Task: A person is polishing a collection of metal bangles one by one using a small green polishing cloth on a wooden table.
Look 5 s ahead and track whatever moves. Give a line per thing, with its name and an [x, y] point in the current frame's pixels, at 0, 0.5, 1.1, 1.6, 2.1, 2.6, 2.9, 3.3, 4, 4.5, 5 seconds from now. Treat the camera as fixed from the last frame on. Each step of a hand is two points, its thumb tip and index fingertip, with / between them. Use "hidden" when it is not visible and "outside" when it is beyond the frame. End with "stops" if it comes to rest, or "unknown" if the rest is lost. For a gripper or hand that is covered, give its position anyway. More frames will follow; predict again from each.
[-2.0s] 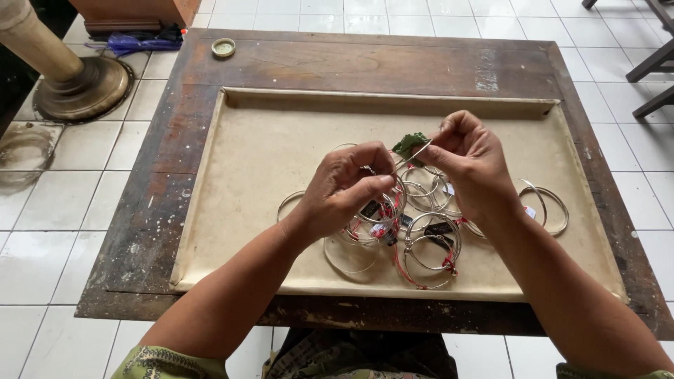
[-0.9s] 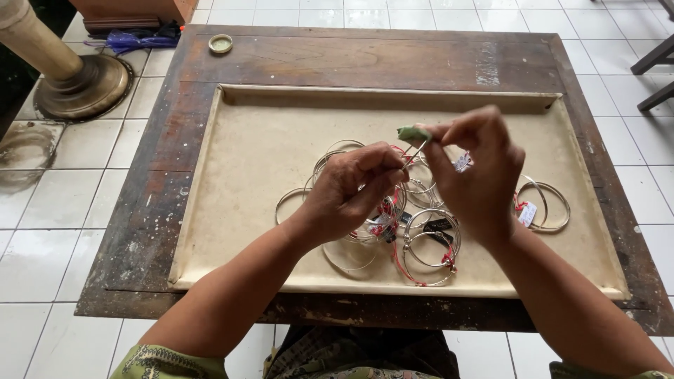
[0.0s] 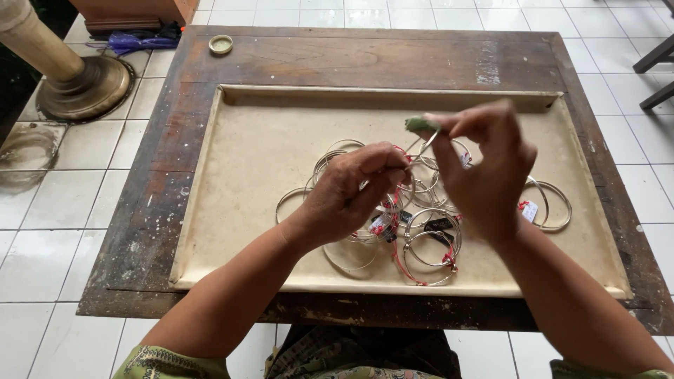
small green polishing cloth: [421, 125] [416, 131] [399, 142] [406, 146] [407, 143] [397, 145] [417, 128] [416, 122] [398, 147] [402, 148] [403, 138]
thin silver bangle: [421, 149] [420, 149] [421, 152] [417, 157] [409, 159] [427, 156] [415, 149] [419, 142] [407, 153] [400, 161] [418, 147]
left hand: [402, 172]/[411, 178] [410, 181]/[414, 186] [409, 185]/[413, 202] [404, 167]/[406, 184] [399, 165]/[407, 181] [404, 180]/[410, 198] [403, 170]/[414, 186] [400, 175]/[407, 183] [391, 159]/[405, 179] [396, 166]/[396, 184] [395, 174]/[407, 197]
right hand: [429, 125]/[451, 136] [421, 134]/[453, 125] [405, 149]/[424, 134] [413, 154]/[418, 179] [419, 143]/[434, 169] [403, 152]/[415, 140] [424, 130]/[450, 135] [417, 127]/[456, 122] [402, 155]/[402, 177] [414, 152]/[425, 171] [412, 141]/[435, 128]

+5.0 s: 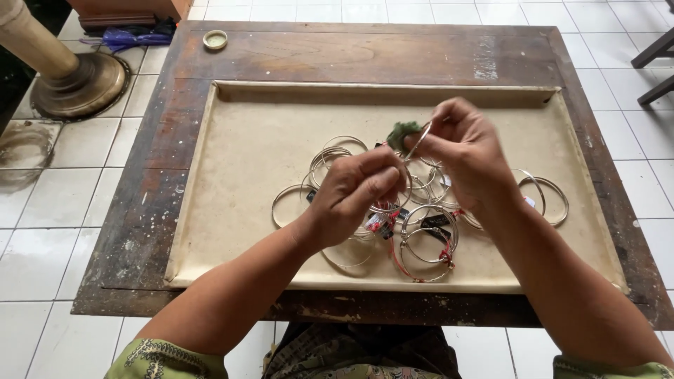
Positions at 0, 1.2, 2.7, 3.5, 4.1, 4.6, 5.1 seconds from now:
small green polishing cloth: [402, 134] [412, 125] [408, 127] [410, 127] [397, 141] [398, 134] [414, 120]
left hand: [394, 171]/[407, 193] [406, 176]/[418, 189] [404, 172]/[403, 188] [397, 162]/[406, 182] [399, 169]/[412, 180] [398, 168]/[408, 188] [399, 165]/[399, 175]
right hand: [411, 137]/[435, 123] [422, 129]/[449, 119] [421, 131]/[441, 120] [423, 127]/[444, 131] [399, 149]/[416, 136] [404, 139]/[425, 126] [410, 123]/[448, 122]

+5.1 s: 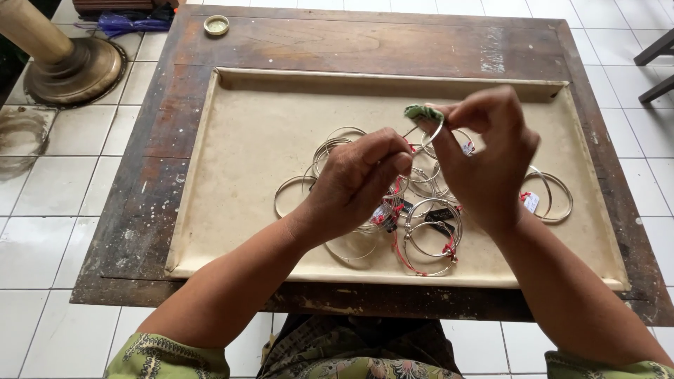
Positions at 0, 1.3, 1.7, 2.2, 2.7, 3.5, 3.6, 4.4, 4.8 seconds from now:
small green polishing cloth: [421, 113] [410, 128] [422, 120] [402, 145] [423, 153] [416, 175] [419, 170] [439, 142] [417, 143]
thin silver bangle: [423, 133] [420, 148] [417, 139] [401, 131] [372, 111] [370, 126] [368, 132] hidden hidden
wider silver bangle with tag: hidden hidden hidden hidden hidden hidden hidden [422, 161] [405, 161]
left hand: [406, 159]/[406, 168] [411, 171]/[411, 190] [408, 157]/[408, 171] [366, 125]/[374, 147] [344, 110]/[353, 131] [375, 126]/[376, 128] [381, 141]/[379, 143] [391, 166]/[398, 148] [389, 146]/[407, 152]
right hand: [418, 116]/[457, 115] [408, 136]/[437, 118] [439, 122]/[446, 136] [408, 151]/[421, 130] [426, 160]/[425, 147] [413, 190]/[406, 168] [417, 181]/[410, 162] [445, 150]/[436, 131] [427, 151]/[420, 133]

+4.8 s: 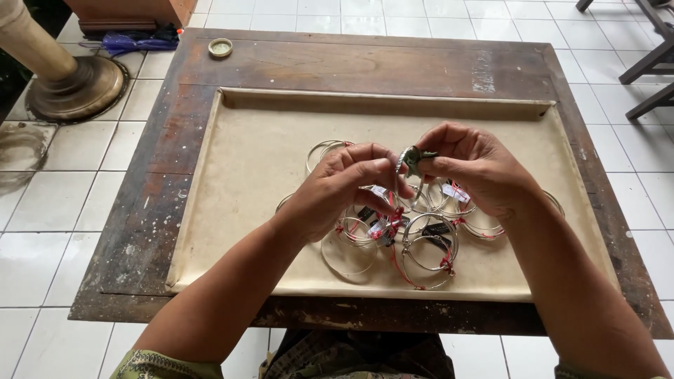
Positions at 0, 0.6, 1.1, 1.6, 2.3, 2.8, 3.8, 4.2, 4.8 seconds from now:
small green polishing cloth: [415, 158] [411, 150] [417, 163] [368, 144] [383, 121] [413, 126] [397, 145] [392, 148] [404, 148]
wider silver bangle with tag: [403, 176] [400, 173] [401, 181] [397, 185] [353, 120] [394, 157] [402, 172] [415, 165] [413, 169]
left hand: [389, 161]/[405, 167] [396, 169]/[403, 170] [404, 185]/[407, 180] [397, 181]/[401, 178] [354, 129]/[358, 125] [395, 166]/[398, 164] [402, 174]/[407, 178] [406, 194]/[413, 194] [407, 195]/[407, 198]
right hand: [424, 166]/[418, 149] [426, 163]/[426, 150] [415, 177]/[411, 159] [438, 141]/[419, 130] [390, 147]/[386, 132] [413, 147]/[419, 116] [403, 156]/[400, 153] [396, 149]/[400, 148] [410, 149]/[415, 143]

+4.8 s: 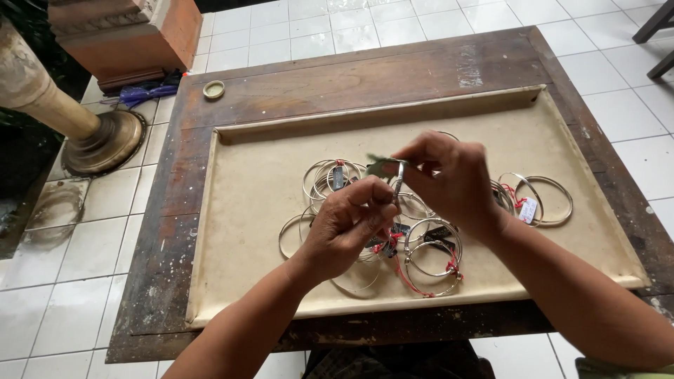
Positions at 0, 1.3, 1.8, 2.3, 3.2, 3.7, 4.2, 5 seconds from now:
small green polishing cloth: [382, 165] [385, 164] [386, 165] [398, 161] [400, 161] [400, 153] [400, 152] [394, 156]
wider silver bangle with tag: [398, 182] [380, 196] [379, 194] [384, 186] [395, 176] [391, 180] [390, 178] [405, 178]
left hand: [394, 209]/[396, 211] [380, 196]/[385, 202] [381, 191]/[386, 197] [380, 187]/[385, 193] [386, 194]/[390, 196] [382, 195]/[391, 195] [386, 195]/[396, 196] [399, 206]/[408, 216]
right hand: [393, 163]/[397, 156] [395, 178]/[383, 181] [392, 171]/[382, 177] [399, 161]/[391, 168] [395, 163]/[394, 155] [401, 151]/[403, 151] [404, 160]/[397, 164] [404, 152]/[406, 147]

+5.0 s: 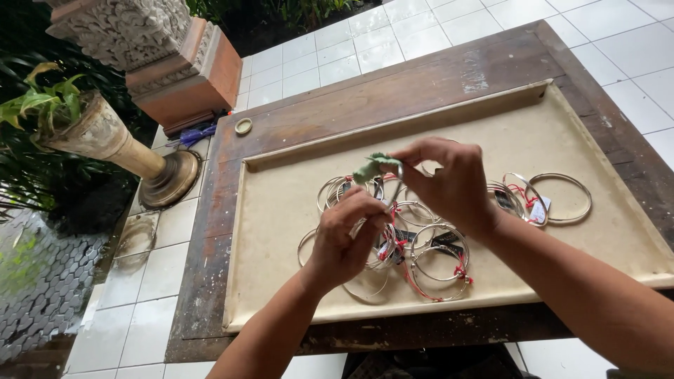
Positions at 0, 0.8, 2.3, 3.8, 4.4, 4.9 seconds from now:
small green polishing cloth: [375, 167] [376, 171] [365, 178] [363, 179] [373, 165] [373, 170]
wider silver bangle with tag: [392, 186] [387, 186] [375, 198] [376, 201] [380, 186] [383, 184]
left hand: [384, 213]/[395, 221] [380, 207]/[391, 214] [374, 204]/[388, 216] [371, 201]/[384, 214] [373, 200]/[387, 218] [375, 205]/[389, 209]
right hand: [392, 163]/[393, 158] [389, 167]/[386, 162] [378, 183]/[369, 190] [375, 184]/[365, 186] [392, 163]/[381, 159] [388, 162]/[387, 158]

